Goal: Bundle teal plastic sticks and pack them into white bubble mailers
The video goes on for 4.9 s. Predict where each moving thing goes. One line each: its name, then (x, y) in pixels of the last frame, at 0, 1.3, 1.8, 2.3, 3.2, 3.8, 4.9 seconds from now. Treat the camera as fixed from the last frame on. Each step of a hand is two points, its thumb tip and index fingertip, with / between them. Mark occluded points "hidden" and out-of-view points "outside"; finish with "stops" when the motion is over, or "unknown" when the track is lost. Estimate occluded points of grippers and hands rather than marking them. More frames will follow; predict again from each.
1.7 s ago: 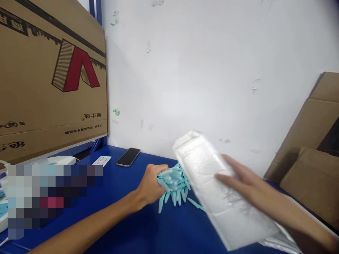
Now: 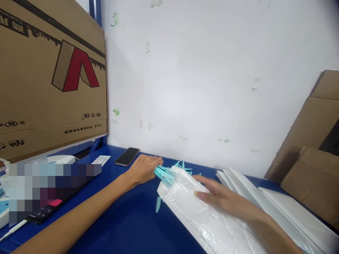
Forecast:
bundle of teal plastic sticks: (164, 174) (164, 178) (167, 183) hidden hidden hidden hidden
white bubble mailer: (209, 215) (206, 218) (204, 222) (191, 236) (213, 191) (208, 197) (190, 216)
left hand: (159, 163)/(156, 168) (165, 166)/(158, 172) (165, 172)/(178, 169) (175, 186)/(185, 190) (169, 176)/(178, 174) (200, 212)/(207, 205) (188, 188)/(187, 193)
right hand: (199, 192)/(185, 177) (195, 197)/(189, 195) (191, 194)/(181, 188) (178, 219)/(172, 205) (222, 160)/(216, 149) (220, 163)/(213, 153) (203, 170)/(206, 186)

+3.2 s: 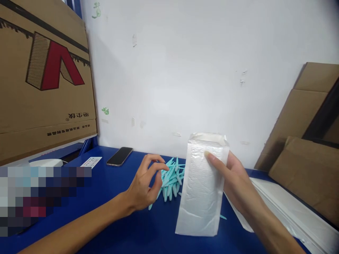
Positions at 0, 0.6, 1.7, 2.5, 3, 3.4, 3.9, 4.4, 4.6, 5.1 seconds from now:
white bubble mailer: (202, 186) (197, 192) (180, 212) (173, 215) (173, 217) (172, 217) (171, 218) (170, 221) (170, 226) (168, 227)
left hand: (159, 173)/(167, 171) (189, 207)/(197, 199) (178, 184)/(178, 189) (167, 169)/(169, 169) (164, 165)/(168, 173) (169, 172)/(172, 178) (168, 174)/(171, 183) (171, 185)/(174, 190) (174, 191)/(173, 189) (171, 188)/(185, 180)
right hand: (210, 154)/(205, 143) (208, 157)/(202, 148) (193, 165)/(196, 181) (193, 166)/(181, 166) (188, 172)/(181, 164) (187, 172)/(184, 164) (193, 169)/(181, 169) (180, 190)/(176, 183) (178, 191)/(178, 186) (175, 193)/(171, 187)

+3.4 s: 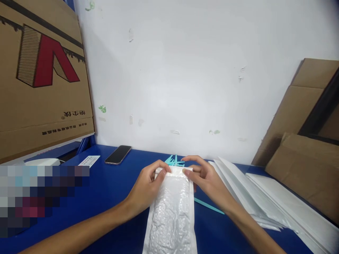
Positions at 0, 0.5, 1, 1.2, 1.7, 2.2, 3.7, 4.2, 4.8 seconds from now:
white bubble mailer: (171, 213) (170, 214) (169, 218) (168, 222) (166, 224) (163, 226) (164, 225) (170, 218) (173, 207)
left hand: (168, 169)/(170, 175) (167, 171)/(169, 180) (169, 182)/(173, 187) (173, 188)/(171, 186) (170, 185)/(183, 177) (171, 186)/(180, 182) (177, 179)/(177, 175) (178, 178)/(178, 178) (174, 166)/(171, 170)
right hand: (186, 169)/(182, 162) (191, 166)/(179, 166) (179, 187)/(175, 180) (177, 188)/(176, 182) (173, 190)/(169, 184) (173, 191)/(166, 187) (178, 190)/(173, 179) (181, 182)/(192, 194) (188, 163)/(182, 167)

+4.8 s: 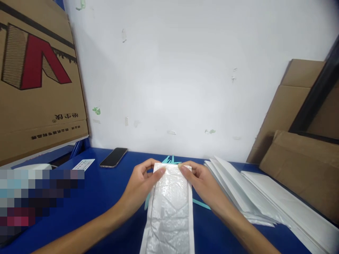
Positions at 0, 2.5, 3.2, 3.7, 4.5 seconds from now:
white bubble mailer: (169, 210) (221, 167) stops
teal plastic stick: (200, 204) (200, 204) (200, 204) (190, 200) (193, 185)
left hand: (169, 168)/(166, 172) (204, 151)/(194, 140) (154, 166)/(156, 166) (146, 171)/(152, 174) (149, 178)/(154, 182)
right hand: (183, 165)/(178, 168) (219, 153)/(217, 155) (262, 162)/(259, 162) (196, 205)/(198, 202) (203, 184)/(201, 189)

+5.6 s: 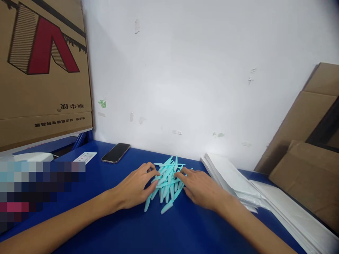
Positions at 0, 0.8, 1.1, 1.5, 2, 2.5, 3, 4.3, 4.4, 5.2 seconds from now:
teal plastic stick: (174, 199) (179, 203) (183, 210) stops
small bundle of teal plastic sticks: hidden hidden hidden hidden hidden hidden (157, 165) (154, 153) (152, 157) (149, 168)
left hand: (158, 182)/(162, 177) (159, 176)/(164, 161) (160, 173)/(166, 165) (162, 173)/(163, 171) (170, 154)/(163, 151) unknown
right hand: (187, 185)/(177, 177) (191, 189)/(177, 173) (185, 189)/(174, 175) (186, 188)/(174, 175) (189, 186)/(178, 174) (188, 186)/(179, 174) (189, 184)/(181, 171) (187, 175)/(184, 171) (184, 175)/(182, 177) (147, 217)/(143, 206)

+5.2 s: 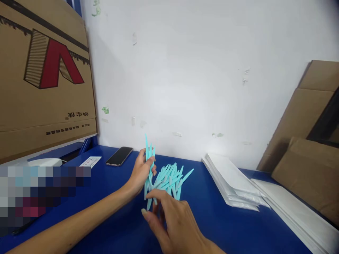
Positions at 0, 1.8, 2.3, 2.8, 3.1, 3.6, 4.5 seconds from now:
small bundle of teal plastic sticks: (149, 169) (171, 219) (158, 183) (160, 188) (162, 195) (160, 192) (171, 169)
left hand: (158, 156)/(154, 151) (190, 204)/(179, 226) (159, 182)/(157, 180) (160, 189)/(162, 187) (165, 193)/(166, 191) (164, 204)/(181, 177) (172, 166)/(171, 166)
right hand: (148, 213)/(144, 204) (167, 189)/(150, 193) (180, 169)/(164, 180) (180, 179)/(176, 181) (173, 180)/(168, 184) (165, 204)/(166, 219) (175, 179)/(167, 192)

